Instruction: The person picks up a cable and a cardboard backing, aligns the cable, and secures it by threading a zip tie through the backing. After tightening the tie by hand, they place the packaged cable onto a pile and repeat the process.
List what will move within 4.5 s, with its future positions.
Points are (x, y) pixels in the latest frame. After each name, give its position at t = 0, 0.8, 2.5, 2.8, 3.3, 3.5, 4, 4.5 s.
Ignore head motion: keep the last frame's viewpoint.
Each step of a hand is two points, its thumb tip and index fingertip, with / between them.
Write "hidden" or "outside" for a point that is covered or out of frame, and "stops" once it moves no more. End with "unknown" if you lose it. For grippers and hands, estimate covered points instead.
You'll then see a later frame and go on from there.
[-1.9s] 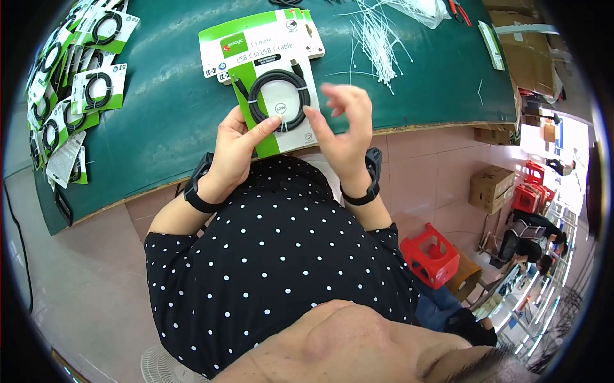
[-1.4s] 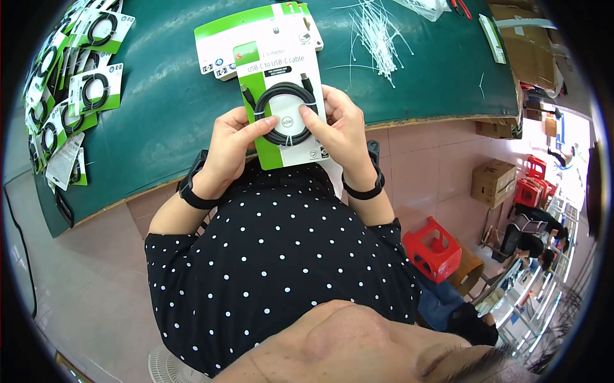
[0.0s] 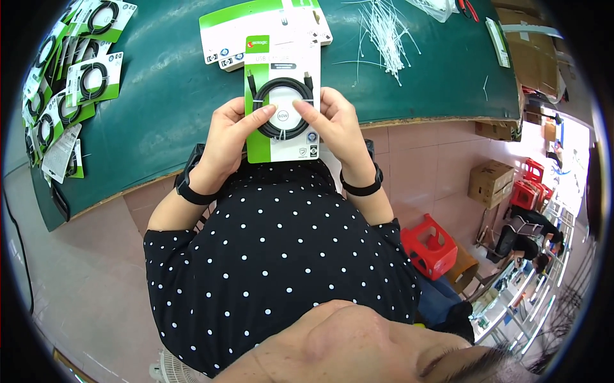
coiled black cable: hidden hidden outside outside outside outside (319, 40) (306, 101)
right hand: (304, 101)/(303, 92) (306, 97)/(309, 86) (375, 100)/(374, 98) (329, 85)/(329, 83) (325, 89)/(325, 86) (326, 88)/(326, 86) (352, 74)/(336, 64) (328, 92)/(313, 93)

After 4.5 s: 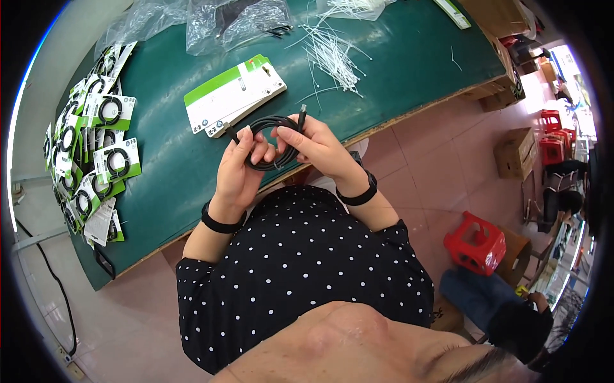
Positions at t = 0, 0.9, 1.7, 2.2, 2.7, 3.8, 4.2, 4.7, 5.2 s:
coiled black cable: (272, 143) (271, 138) (272, 156) (283, 161) (281, 166) (291, 160) (336, 132) (351, 111) (280, 139)
green and white cardboard backing: (231, 93) (231, 93) (231, 93) (231, 93) (231, 93) (231, 93) (233, 94) (249, 122) (292, 152)
left hand: (243, 128)/(259, 136) (246, 124)/(253, 141) (256, 145)/(255, 165) (259, 138)/(254, 167) (265, 132)/(257, 161) (279, 139)/(277, 165) (236, 117)/(225, 95) (243, 147)/(244, 133) (287, 177)/(290, 166)
right hand: (282, 130)/(276, 134) (265, 126)/(263, 137) (273, 154)/(270, 160) (278, 152)/(291, 164) (277, 148)/(293, 166) (295, 155)/(305, 167) (347, 123)/(350, 144) (362, 104)/(358, 123) (276, 136)/(286, 144)

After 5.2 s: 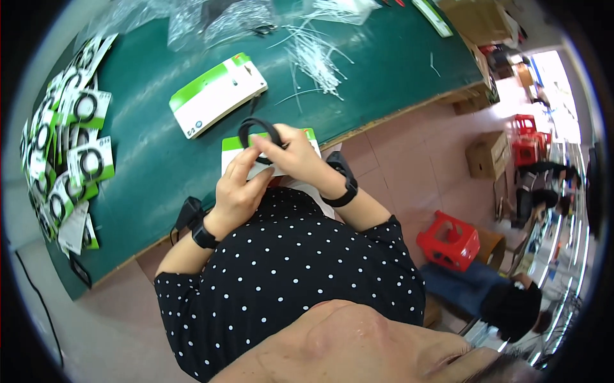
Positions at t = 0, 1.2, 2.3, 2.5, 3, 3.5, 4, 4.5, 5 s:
coiled black cable: (261, 140) (265, 153) stops
white zip tie: (297, 94) (297, 94) (297, 94) (297, 94) (297, 94) (297, 94) (297, 89) (296, 84) (322, 85)
right hand: (257, 137)/(267, 145) (282, 166)/(279, 162) (288, 183)/(281, 168) (288, 183)/(280, 168) (286, 183)/(280, 168) (284, 183)/(279, 168) (296, 93)/(300, 91) (309, 93)/(311, 91) (327, 76)/(322, 70)

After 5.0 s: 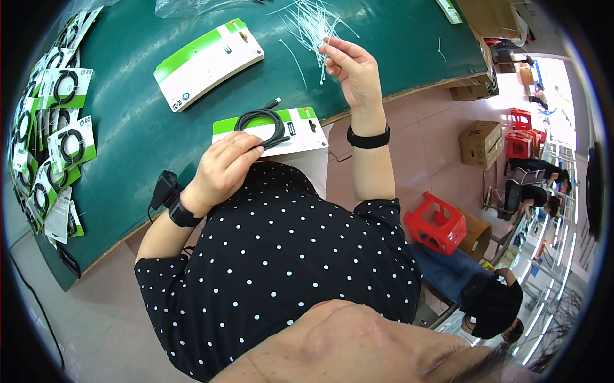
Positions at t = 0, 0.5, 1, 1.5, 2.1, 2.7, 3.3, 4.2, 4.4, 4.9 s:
coiled black cable: (260, 129) (254, 115) (233, 87) (226, 92) (229, 97) (256, 110) hidden hidden hidden hidden
green and white cardboard backing: (269, 133) (272, 117) (250, 93) (242, 88) (257, 96) (268, 113) (274, 137) stops
white zip tie: (324, 57) (353, 70) (261, 133) (254, 146) (260, 155) (256, 158) (265, 137) (270, 124) (269, 125) (266, 133)
left hand: (250, 158)/(258, 147) (243, 138)/(246, 130) (220, 117)/(215, 109) (217, 118)/(211, 112) (228, 128)/(228, 122) (239, 132)/(238, 124) (251, 136)/(252, 127) stops
right hand: (332, 48)/(325, 41) (352, 78)/(349, 72) (265, 140)/(266, 135) (245, 139)/(250, 138) (247, 135)/(249, 132) (258, 147)/(251, 136) (270, 134)/(266, 129) (273, 128)/(270, 101) (274, 128)/(272, 104) (270, 133)/(262, 131)

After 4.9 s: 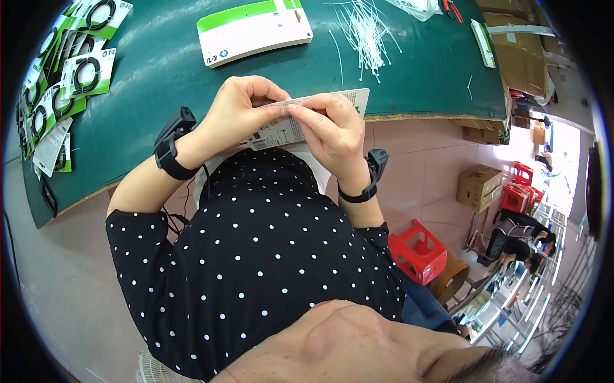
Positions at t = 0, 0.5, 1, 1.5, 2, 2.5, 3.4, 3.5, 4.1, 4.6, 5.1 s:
green and white cardboard backing: (305, 120) (296, 141) (288, 153) (288, 153) (286, 150) (288, 150) (298, 168) (297, 169) (297, 173) stops
white zip tie: (302, 110) (296, 116) (291, 123) (293, 128) hidden hidden (287, 139) (292, 134) (296, 157) (290, 167) (290, 167)
left hand: (286, 111)/(286, 103) (283, 126)/(282, 119) (279, 141)/(279, 133) (278, 144)/(275, 137) (278, 138)/(274, 134) (278, 142)/(275, 135) (268, 173)/(275, 170) stops
right hand: (301, 113)/(297, 107) (306, 127)/(297, 119) (302, 139)/(292, 134) (301, 145)/(292, 138) (297, 144)/(287, 137) (297, 146)/(291, 139) (294, 135)/(290, 136) (293, 135)/(289, 136) (303, 156)/(300, 149) (302, 166)/(299, 157) (304, 168)/(299, 157)

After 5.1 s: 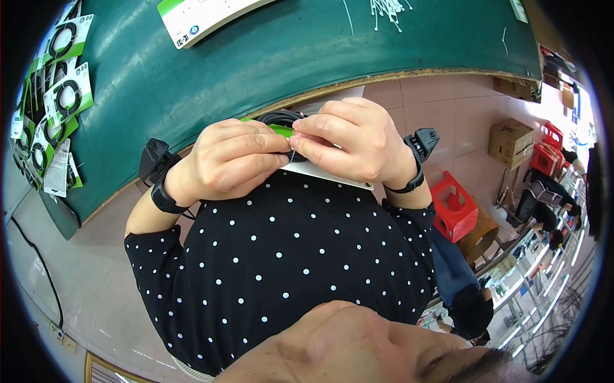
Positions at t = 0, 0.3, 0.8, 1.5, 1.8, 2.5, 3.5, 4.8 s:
coiled black cable: (286, 130) (286, 130) (283, 132) (282, 130) (282, 130) (284, 132) (281, 131) (261, 67)
green and white cardboard backing: (303, 159) (303, 159) (300, 161) (299, 161) (300, 161) (299, 162) (297, 162) (294, 74)
white zip tie: (294, 153) (292, 151) (291, 150) (289, 151) (289, 152) (290, 151) (285, 144) (271, 85)
left hand: (273, 162)/(279, 156) (275, 158)/(279, 153) (273, 158)/(276, 153) (273, 157)/(276, 152) (272, 157)/(275, 152) (272, 159)/(275, 154) (270, 160)/(271, 155) (252, 96)/(248, 95)
right hand: (312, 150)/(303, 141) (314, 147)/(304, 139) (311, 140)/(301, 135) (304, 141)/(298, 134) (305, 144)/(297, 135) (312, 150)/(301, 144) (308, 154)/(295, 147) (281, 113)/(278, 105)

